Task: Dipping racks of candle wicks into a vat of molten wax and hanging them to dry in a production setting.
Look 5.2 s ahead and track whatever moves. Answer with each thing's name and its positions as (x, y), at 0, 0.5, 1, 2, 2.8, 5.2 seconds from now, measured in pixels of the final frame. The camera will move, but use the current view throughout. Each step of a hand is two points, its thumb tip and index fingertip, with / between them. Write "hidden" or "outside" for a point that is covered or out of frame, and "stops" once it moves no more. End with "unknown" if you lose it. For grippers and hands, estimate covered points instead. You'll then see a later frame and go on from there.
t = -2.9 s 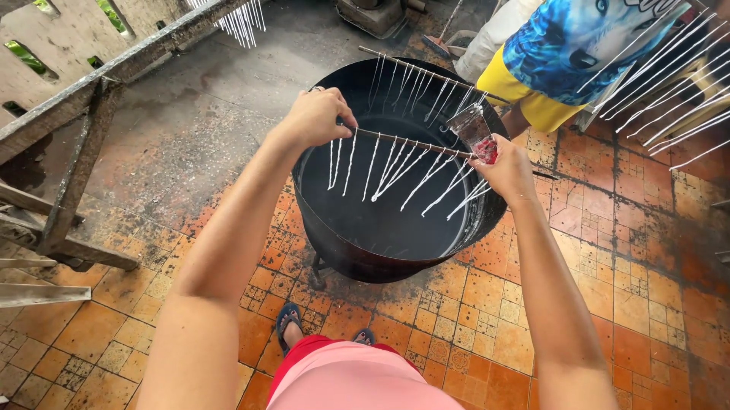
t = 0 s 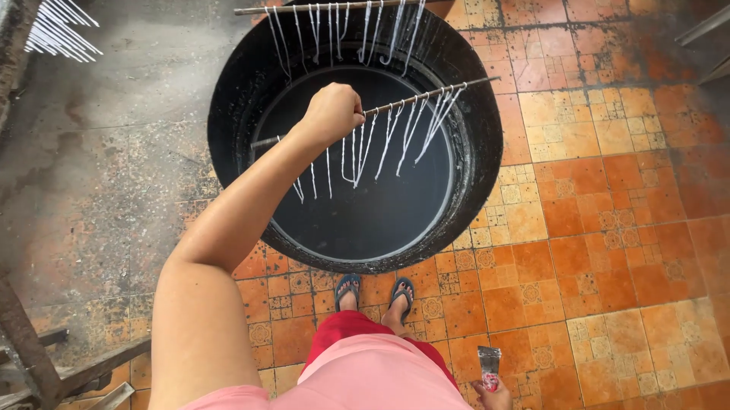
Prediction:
wooden rod with white candle wicks: (372, 115) (403, 111) (404, 137) (397, 147) (410, 130) (391, 154)
metal scraper with red and wooden handle: (490, 376) (524, 347) (553, 322) (541, 269) (541, 259) (545, 275)
left hand: (359, 118)/(358, 120) (399, 117)/(395, 117) (398, 147)/(396, 148) (390, 161)/(392, 160) (402, 150)/(405, 151) (384, 167)/(388, 166)

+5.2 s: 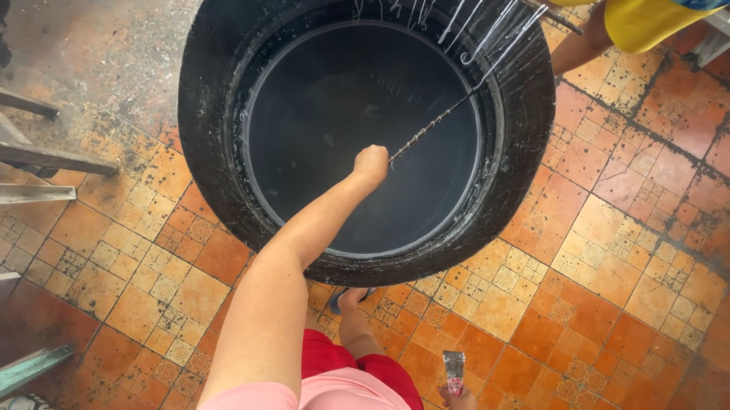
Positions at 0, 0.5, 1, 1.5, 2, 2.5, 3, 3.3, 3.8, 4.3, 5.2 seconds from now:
wooden rod with white candle wicks: (392, 158) (393, 169) (391, 168) (394, 174) (392, 169) (399, 153) (360, 113) (336, 112) (334, 130) (330, 143) (314, 139)
metal scraper with red and wooden handle: (454, 379) (452, 383) (450, 381) (449, 381) (447, 381) (511, 342) (474, 117) (453, 127) (420, 146) (437, 158) (458, 147)
left hand: (375, 165)/(381, 168) (378, 177)/(381, 178) (372, 175)/(377, 176) (378, 179)/(381, 180) (375, 176)/(380, 177) (373, 162)/(375, 159) (327, 92)/(326, 91) (311, 102)/(308, 83) (305, 125)/(306, 110) (304, 129)/(308, 117) (134, 102)/(154, 82)
right hand: (438, 387)/(445, 392) (437, 390)/(444, 391) (434, 388)/(441, 392) (433, 388)/(440, 390) (431, 387)/(438, 390) (492, 331)/(499, 338) (469, 144)/(479, 101) (447, 154)/(460, 138) (422, 170)/(428, 166) (425, 191)/(439, 188) (445, 182)/(462, 181)

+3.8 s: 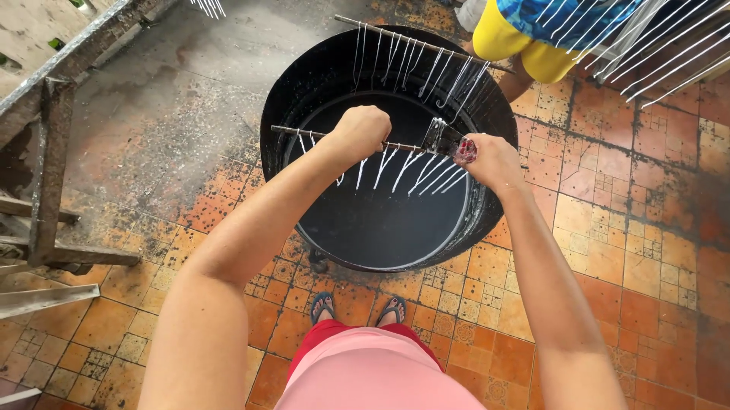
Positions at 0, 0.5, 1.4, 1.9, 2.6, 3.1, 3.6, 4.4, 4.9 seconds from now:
wooden rod with white candle wicks: (398, 148) (404, 152) (402, 147) (406, 137) (396, 127) (391, 107) (391, 85) (393, 105) (394, 100)
metal scraper with red and wooden handle: (455, 146) (471, 147) (483, 137) (528, 120) (441, 167) (421, 179) (415, 180) (423, 135) (402, 180)
left hand: (377, 149)/(378, 140) (390, 145)/(390, 138) (304, 142)/(307, 131) (301, 130)/(305, 132) (283, 125)/(288, 128) (270, 104)/(276, 107) (264, 95)/(271, 98) (277, 117)/(282, 118) (278, 116)/(286, 116)
right hand: (460, 159)/(463, 157) (469, 168)/(476, 165) (480, 160)/(490, 157) (496, 137)/(517, 142) (436, 176)/(444, 179) (422, 189)/(429, 190) (414, 189)/(421, 191) (419, 145)/(426, 149) (403, 188)/(410, 193)

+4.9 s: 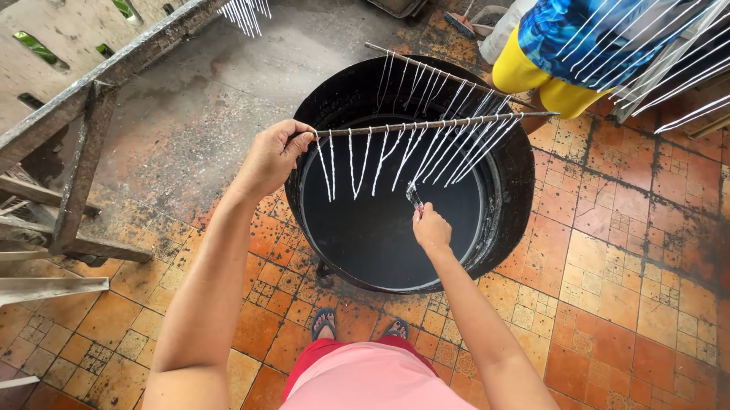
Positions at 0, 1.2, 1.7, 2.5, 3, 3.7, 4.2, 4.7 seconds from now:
wooden rod with white candle wicks: (419, 129) (431, 128) (430, 130) (438, 119) (457, 120) (463, 133) (445, 124) (178, 12)
metal scraper with red and wooden handle: (417, 204) (407, 208) (418, 179) (389, 229) (392, 200) (451, 180) (418, 231) (442, 140)
left hand: (309, 135)/(315, 136) (317, 137)/(323, 137) (320, 140)/(326, 141) (337, 124)/(345, 126) (356, 127)/(363, 131) (356, 142)/(363, 145) (338, 133)/(345, 140) (75, 44)/(94, 58)
right hand: (418, 212)/(424, 217) (407, 217)/(413, 222) (412, 190)/(416, 195) (391, 235)/(399, 243) (390, 208)/(398, 216) (442, 187)/(448, 193) (416, 239)/(427, 245) (418, 133)/(421, 137)

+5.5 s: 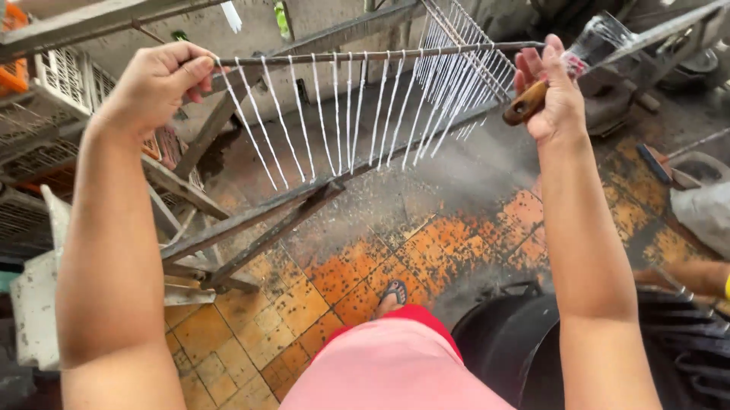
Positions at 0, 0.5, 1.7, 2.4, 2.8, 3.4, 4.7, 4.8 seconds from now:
wooden rod with white candle wicks: (365, 61) (378, 18) (451, 59) stops
metal scraper with red and wooden handle: (567, 68) (529, 9) (507, 103) (506, 97) (481, 61) (414, 76) (410, 120) (402, 120)
left hand: (207, 69)/(216, 76) outside outside outside (458, 65)/(463, 71) (413, 80)/(410, 80) (408, 125)/(405, 125) (400, 124)/(396, 125)
right hand: (549, 49)/(552, 41) (507, 5)/(509, 1) (496, 97)/(497, 101) (493, 91)/(496, 94) (488, 55)/(472, 63) (487, 84)/(491, 84) (488, 107)/(498, 104) (487, 107)/(496, 104)

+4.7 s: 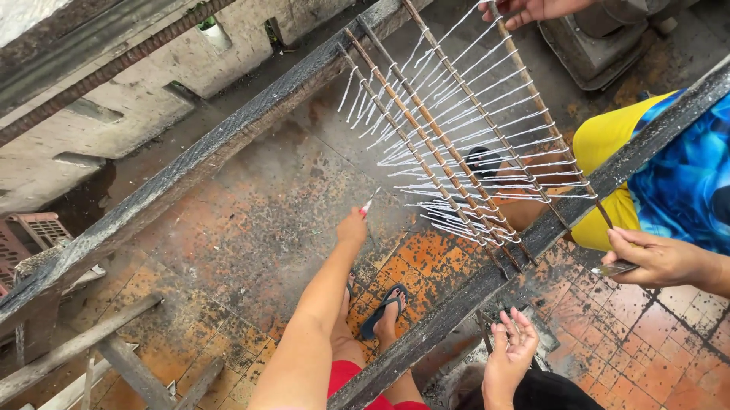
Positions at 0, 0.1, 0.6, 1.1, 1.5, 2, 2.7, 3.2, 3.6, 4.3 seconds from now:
metal scraper with red and wooden handle: (364, 210) (351, 215) (370, 189) (343, 196) (342, 178) (361, 235) (365, 219) (339, 392) outside (394, 364)
left hand: (362, 220)/(358, 219) (351, 227)/(345, 223) (372, 200)/(365, 189) (345, 209)/(338, 204) (348, 189)/(341, 185) (365, 249)/(356, 238) (362, 224)/(356, 228) outside/(337, 390) outside (405, 380)/(393, 372)
right hand: (502, 326)/(517, 317) (499, 324)/(515, 316) (500, 318)/(516, 310) (501, 316)/(514, 308) (504, 315)/(522, 309) (501, 306)/(514, 302) (496, 365)/(504, 358) outside outside outside

